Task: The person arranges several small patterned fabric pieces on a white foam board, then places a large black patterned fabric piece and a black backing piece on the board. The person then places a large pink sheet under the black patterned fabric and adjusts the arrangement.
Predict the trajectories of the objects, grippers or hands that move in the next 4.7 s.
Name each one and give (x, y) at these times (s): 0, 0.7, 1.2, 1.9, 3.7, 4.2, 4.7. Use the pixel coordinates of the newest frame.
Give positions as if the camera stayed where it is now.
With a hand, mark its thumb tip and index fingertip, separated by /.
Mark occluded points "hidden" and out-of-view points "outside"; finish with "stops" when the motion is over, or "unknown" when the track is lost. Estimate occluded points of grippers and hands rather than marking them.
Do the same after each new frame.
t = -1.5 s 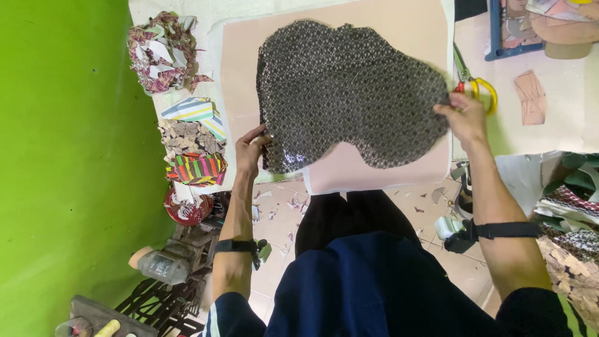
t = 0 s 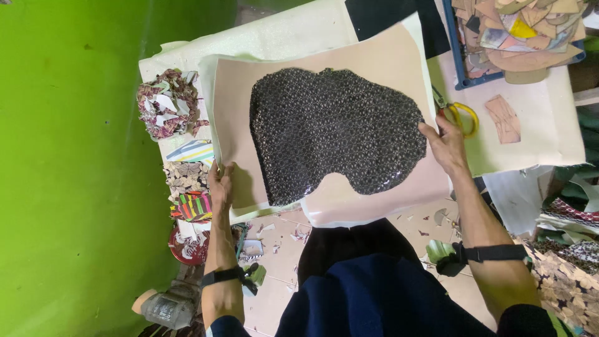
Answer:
black patterned fabric piece: (332, 131) (326, 113) (326, 113) hidden hidden hidden hidden
large pink sheet with white border: (323, 126) (314, 114) (342, 56) stops
left hand: (231, 166)/(227, 163) (236, 163)/(207, 151) (234, 224)/(201, 223) outside outside outside outside
right hand: (420, 127)/(421, 119) (411, 107)/(427, 89) (312, 161)/(312, 151) outside outside unknown

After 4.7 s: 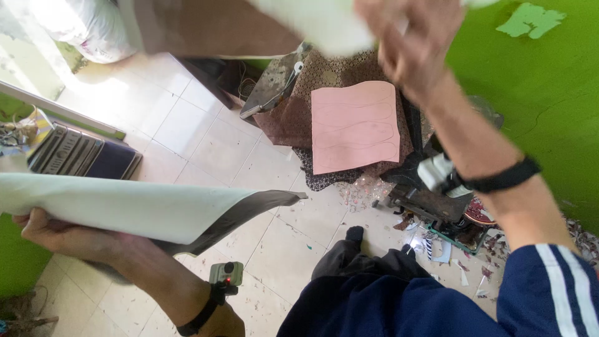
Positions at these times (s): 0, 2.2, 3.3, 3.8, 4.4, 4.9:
glossy black sheet with white backing: (140, 213) hidden hidden outside outside outside
right hand: (382, 12)/(355, 9) outside unknown

